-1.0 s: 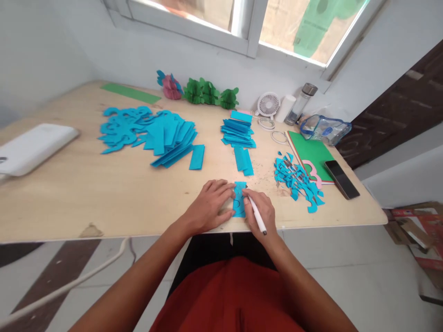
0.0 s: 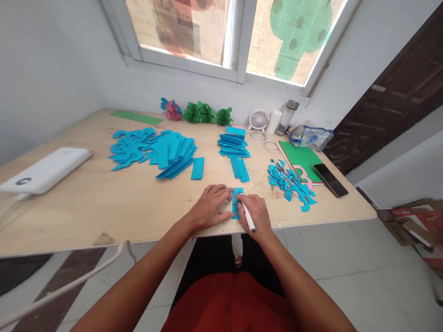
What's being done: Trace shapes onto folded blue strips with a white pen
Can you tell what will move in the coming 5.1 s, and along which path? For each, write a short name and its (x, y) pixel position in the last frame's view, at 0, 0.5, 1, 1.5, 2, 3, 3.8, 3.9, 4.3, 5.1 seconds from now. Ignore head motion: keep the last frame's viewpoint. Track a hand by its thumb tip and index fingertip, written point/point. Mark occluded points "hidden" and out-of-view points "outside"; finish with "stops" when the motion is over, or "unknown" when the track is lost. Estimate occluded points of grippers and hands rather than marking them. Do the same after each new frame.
white pen: (247, 214) (246, 215) (245, 218) (245, 218) (247, 213) (253, 196) (250, 198) (250, 198) (250, 199) (253, 200)
right hand: (240, 205)/(234, 199) (240, 205)/(234, 198) (239, 205)/(233, 198) (239, 205)/(232, 200) (240, 202)/(231, 194) (237, 192)/(236, 193) (237, 193)/(235, 194) stops

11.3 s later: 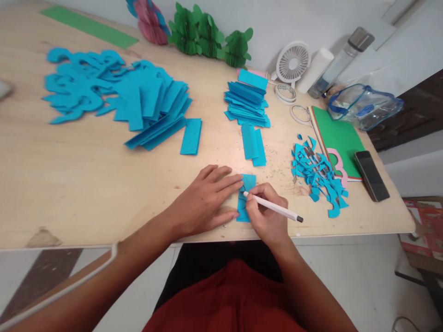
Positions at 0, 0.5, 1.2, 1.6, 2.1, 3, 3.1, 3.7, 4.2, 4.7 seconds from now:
white pen: (273, 207) (277, 206) (275, 208) (277, 207) (277, 207) (281, 207) (281, 207) (269, 207) (266, 207) (285, 211)
blue paper shape template: (246, 189) (246, 189) (246, 188) (246, 189) (247, 188) (249, 190) (249, 189) (250, 184) (250, 187) (255, 183)
folded blue paper strip: (244, 199) (245, 198) (244, 198) (245, 199) (245, 198) (247, 200) (247, 201) (246, 202) (247, 204) (198, 136)
left hand: (237, 210)/(244, 187) (237, 210)/(246, 187) (237, 210)/(245, 187) (237, 210)/(245, 187) (237, 210)/(245, 187) (236, 209)/(247, 183) (236, 209)/(247, 183) (236, 182)/(242, 182) (234, 186)/(236, 190) (241, 184)/(242, 175)
right hand: (251, 196)/(250, 200) (256, 196)/(254, 198) (253, 197)/(251, 199) (254, 197)/(252, 199) (255, 196)/(254, 198) (259, 190)/(255, 187) (263, 189)/(257, 183) (261, 192)/(256, 178) (258, 195)/(254, 181) (274, 193)/(271, 185)

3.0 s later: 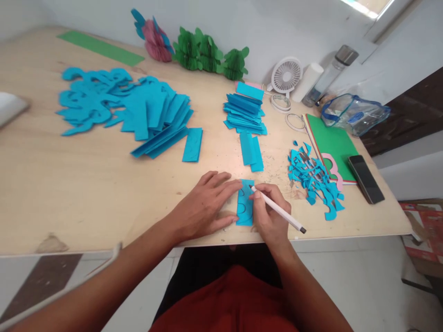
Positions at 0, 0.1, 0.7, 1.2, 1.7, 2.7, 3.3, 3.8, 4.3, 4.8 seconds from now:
white pen: (278, 209) (278, 209) (267, 210) (264, 210) (282, 213) (281, 220) (288, 218) (301, 214) (314, 217) (321, 228)
blue paper shape template: (247, 194) (247, 193) (248, 188) (249, 191) (253, 188) (259, 195) (266, 195) (278, 196) (286, 195) (290, 203)
folded blue paper strip: (245, 204) (245, 204) (245, 206) (246, 208) (199, 144) stops
folded blue paper strip: (247, 149) (247, 149) (247, 149) (247, 149) (247, 149) (247, 149) (231, 149) (245, 173) (259, 167) (253, 155)
left hand: (236, 212)/(245, 188) (236, 213)/(245, 188) (235, 187)/(241, 186) (233, 191)/(235, 195) (240, 188)/(240, 180) (224, 131)/(222, 125) (223, 158)/(222, 164) (241, 194)/(234, 183) (268, 201)/(257, 172) (257, 183)/(247, 160)
right hand: (257, 194)/(253, 191) (260, 193)/(254, 187) (258, 196)/(254, 183) (256, 199)/(252, 185) (271, 196)/(268, 189) (267, 199)/(264, 192) (272, 196)/(270, 191) (284, 192)/(284, 187) (294, 190)/(295, 185) (299, 199)/(300, 193)

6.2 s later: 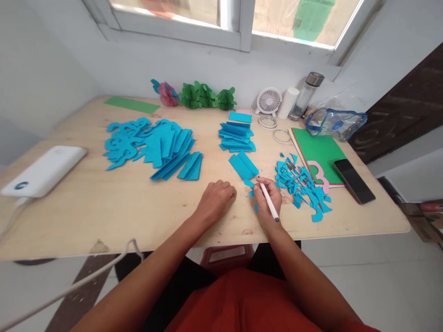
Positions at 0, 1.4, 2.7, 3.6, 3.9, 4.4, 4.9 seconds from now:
white pen: (269, 200) (294, 198) (291, 208) (269, 169) (257, 172) (267, 175) (267, 176)
blue paper shape template: (252, 192) (272, 184) (269, 193) (253, 172) (242, 175) (249, 171) (249, 172)
folded blue paper strip: (248, 164) (248, 164) (248, 164) (247, 161) (239, 161) (247, 164) (239, 156)
left hand: (229, 195)/(232, 200) (253, 225)/(260, 220) (245, 188)/(246, 191) (224, 192)/(229, 188) (234, 186)/(234, 171) (244, 181)/(240, 174) (241, 176)/(239, 173)
right hand: (255, 187)/(256, 183) (277, 179)/(279, 175) (274, 187)/(276, 184) (253, 161)/(255, 158) (242, 164)/(244, 162) (254, 165)/(257, 160) (255, 166)/(257, 163)

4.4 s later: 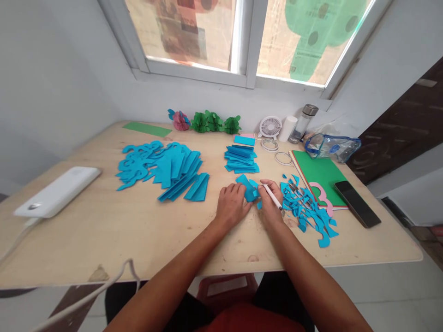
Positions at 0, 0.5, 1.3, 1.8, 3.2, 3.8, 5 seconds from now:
white pen: (272, 196) (271, 198) (271, 200) (256, 208) (250, 215) (245, 222) (235, 229)
blue paper shape template: (255, 193) (255, 193) (256, 194) (241, 203) (236, 208) stops
folded blue paper strip: (246, 187) (246, 187) (237, 207) (236, 210) (234, 207) stops
folded blue paper strip: (252, 185) (244, 178) (245, 186) stops
left hand: (249, 202)/(246, 195) (246, 198)/(244, 194) (233, 223)/(231, 222) (230, 217)/(237, 209) (228, 216)/(233, 205) (226, 214)/(233, 206) (225, 212)/(232, 207)
right hand: (259, 186)/(261, 182) (260, 188)/(261, 184) (260, 188)/(261, 185) (244, 200)/(245, 193) (242, 207)/(238, 199) (239, 217)/(234, 204) (239, 222)/(232, 213)

